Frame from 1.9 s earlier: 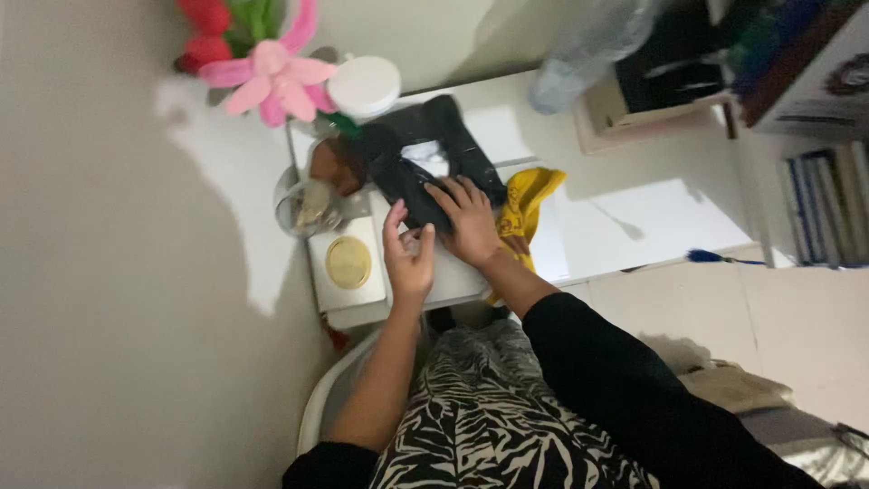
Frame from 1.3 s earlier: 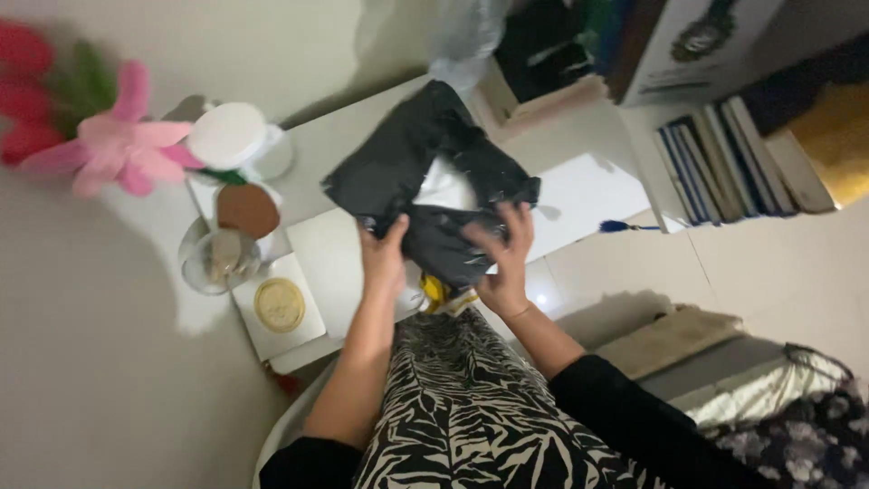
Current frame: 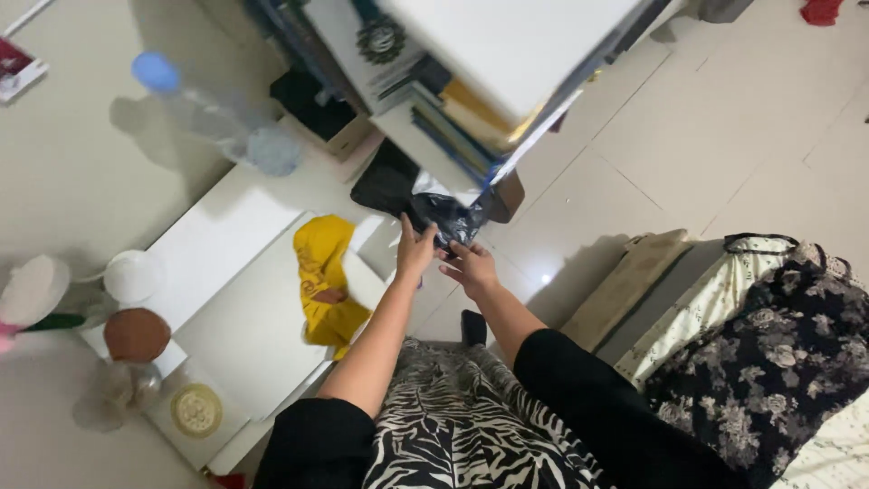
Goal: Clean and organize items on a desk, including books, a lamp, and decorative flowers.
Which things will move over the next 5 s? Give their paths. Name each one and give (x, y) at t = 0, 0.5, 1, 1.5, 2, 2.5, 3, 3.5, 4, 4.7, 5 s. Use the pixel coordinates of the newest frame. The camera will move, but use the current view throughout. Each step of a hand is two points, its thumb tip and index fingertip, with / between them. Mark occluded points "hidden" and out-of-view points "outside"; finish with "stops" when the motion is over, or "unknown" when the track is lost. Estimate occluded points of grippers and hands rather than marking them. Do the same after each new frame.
black plastic bag of tissues: (418, 194) (386, 187) (398, 149) stops
yellow cloth: (327, 283) (327, 283) (327, 283) (241, 266) (263, 238) (282, 223) stops
silver book with gold medallion: (197, 410) (197, 410) (197, 410) (197, 410) (197, 410) (166, 406) (153, 413) (122, 404) (140, 410) (136, 419) (167, 388)
clear drinking glass: (117, 394) (117, 394) (117, 394) (117, 394) (117, 394) (117, 394) (75, 391) (44, 342) (107, 325) stops
left hand: (436, 223)/(404, 211) (423, 203)/(406, 188) (335, 261)/(312, 243) (220, 351)/(194, 350) (206, 340)/(170, 349) (185, 417)/(148, 445) (181, 423)/(146, 449) (155, 426)/(129, 458) (183, 427)/(156, 463) (154, 437)/(166, 421) (150, 407)/(176, 375)
right hand: (452, 242)/(454, 243) (443, 236)/(444, 239) (368, 266)/(365, 253) (212, 313)/(192, 275) (228, 290)/(200, 264) (152, 391)/(108, 376) (83, 427)/(4, 397) (29, 404)/outside (147, 401)/(112, 368) (98, 445)/(31, 415) (97, 455)/(5, 376)

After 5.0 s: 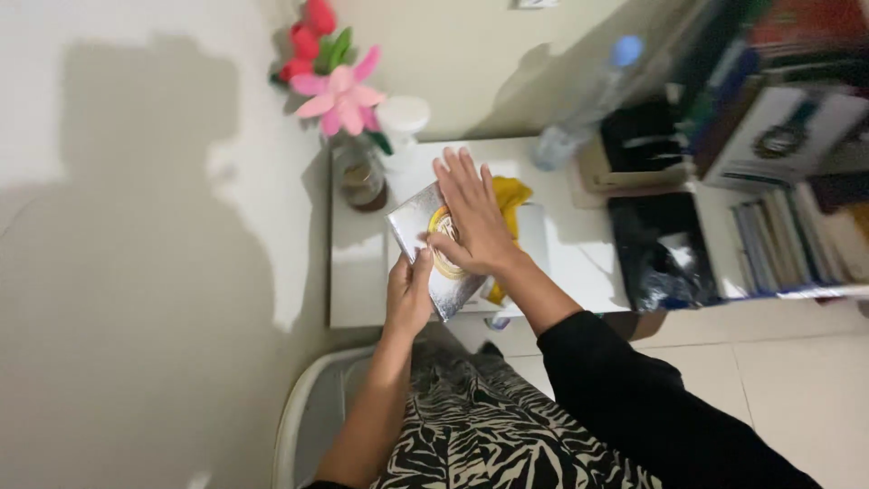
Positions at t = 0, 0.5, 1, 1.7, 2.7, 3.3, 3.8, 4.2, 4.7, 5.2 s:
silver book with gold medallion: (437, 249) (568, 216) (641, 200) (732, 153) (822, 144) (841, 129) stops
small gold book: (845, 231) (845, 231) (845, 231) (845, 231) (845, 231) (845, 231) (858, 232) (758, 159) (770, 207) (768, 169)
left hand: (424, 251)/(436, 246) (544, 217)/(554, 214) (596, 183)/(609, 193) (717, 178)/(706, 180) (797, 200)/(798, 120) outside (864, 204)/(848, 206) (749, 190)/(745, 139) (733, 166)/(737, 141) (790, 155)/(807, 105)
right hand: (417, 251)/(430, 168) (602, 233)/(654, 147) (696, 245)/(677, 226) (708, 219)/(755, 194) (705, 189)/(787, 176) outside (868, 280)/outside (701, 209)/(808, 177) (766, 221)/(806, 216) (751, 193)/(810, 181)

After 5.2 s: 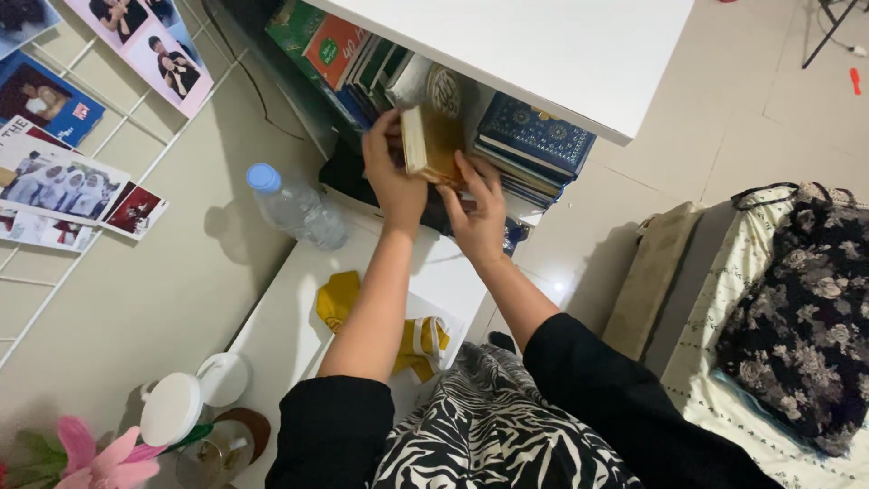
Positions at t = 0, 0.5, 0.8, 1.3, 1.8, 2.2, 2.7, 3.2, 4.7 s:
small gold book: (433, 144) (434, 137) (436, 136) (439, 135) (443, 132) (448, 128) (449, 133) (442, 124) (439, 133)
left hand: (427, 146)/(392, 111) (413, 125)/(377, 73) (410, 126)/(380, 78) (403, 126)/(381, 92) (412, 126)/(405, 70) (423, 111)/(415, 61) (438, 88)/(421, 58) (421, 85)/(403, 73) (379, 112)/(375, 74)
right hand: (441, 189)/(457, 152) (436, 183)/(463, 143) (434, 179)/(459, 148) (435, 177)/(460, 149) (444, 178)/(463, 145) (456, 180)/(470, 134) (461, 184)/(474, 136) (452, 182)/(476, 113) (433, 192)/(459, 118)

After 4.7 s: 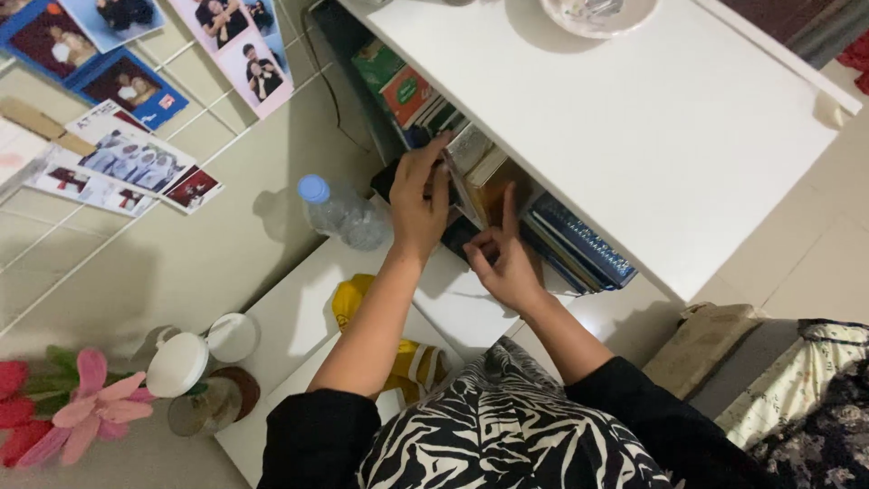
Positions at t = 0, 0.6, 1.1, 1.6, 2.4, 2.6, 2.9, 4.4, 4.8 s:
yellow cloth: (402, 356) (402, 356) (402, 356) (402, 356) (353, 330) (345, 333) (298, 417) (372, 282) (421, 280)
left hand: (439, 168)/(446, 135) (450, 165)/(431, 118) (458, 166)/(446, 134) (472, 237)/(475, 206) (316, 429)/(281, 426) (278, 452)/(267, 450) (269, 455)/(277, 446) (335, 326)/(309, 312) (365, 255)/(301, 230)
right hand: (469, 251)/(518, 189) (470, 253)/(518, 192) (472, 252)/(522, 193) (476, 271)/(509, 215) (350, 388)/(334, 351) (340, 396)/(324, 362) (311, 479)/(283, 452) (366, 299)/(366, 295) (415, 316)/(409, 284)

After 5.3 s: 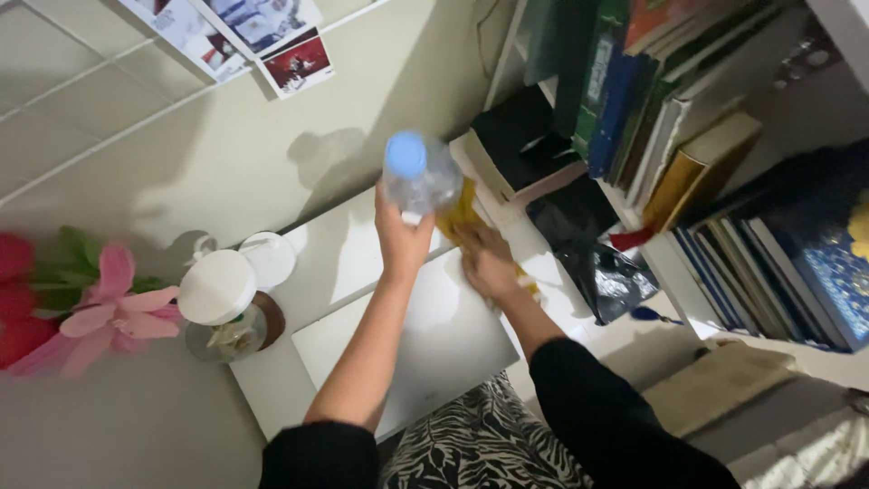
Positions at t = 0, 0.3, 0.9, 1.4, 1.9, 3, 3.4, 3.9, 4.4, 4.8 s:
yellow cloth: (468, 228) (446, 176) (550, 281) (543, 338) (379, 341) (509, 317) (466, 326) (329, 283) (284, 406) (237, 420)
plastic water bottle with blue cap: (421, 174) (394, 195) (465, 177) (428, 185) stops
silver laptop: (411, 342) (411, 342) (411, 342) (411, 342) (397, 348) (430, 341) (416, 334) stops
left hand: (435, 204)/(401, 170) (414, 213)/(366, 176) (482, 206)/(442, 169) (420, 313)/(360, 292) (323, 396)/(295, 393) (361, 364)/(344, 363) (388, 354)/(339, 360) (374, 381)/(337, 374) (295, 426)/(268, 415) (267, 462)/(244, 442)
right hand: (466, 256)/(456, 225) (433, 220)/(432, 181) (522, 303)/(533, 274) (541, 338)/(539, 314) (362, 356)/(350, 318) (510, 294)/(513, 273) (446, 325)/(438, 295) (339, 281)/(322, 251) (311, 428)/(292, 403) (222, 444)/(205, 400)

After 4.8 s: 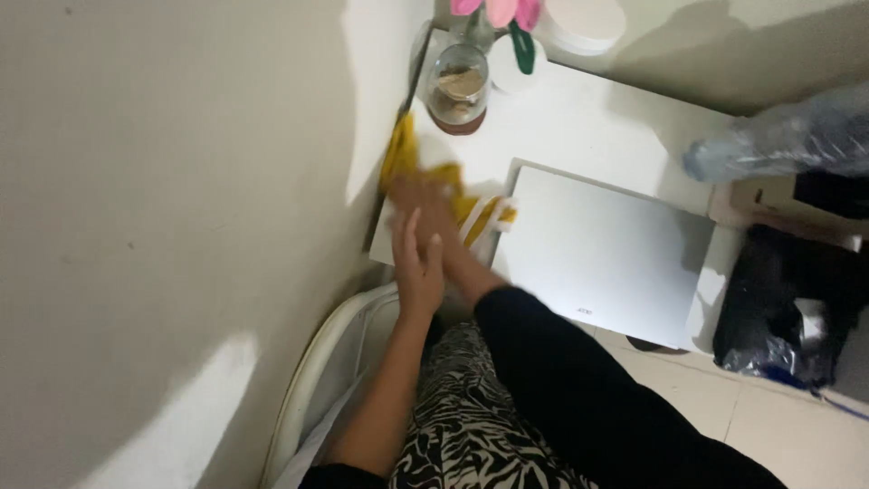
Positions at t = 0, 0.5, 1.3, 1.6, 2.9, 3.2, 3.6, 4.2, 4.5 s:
yellow cloth: (437, 187) (455, 243) (569, 142) (565, 157) outside outside outside outside outside
clear drinking glass: (458, 86) (458, 86) (458, 86) (459, 100) outside outside outside outside outside
left hand: (438, 235)/(420, 210) (464, 234)/(453, 211) (492, 131)/(427, 97) (491, 114)/(429, 76) outside outside outside outside outside
right hand: (392, 198)/(405, 158) (424, 272)/(426, 236) (534, 155)/(528, 125) (555, 167)/(544, 143) outside outside outside outside outside

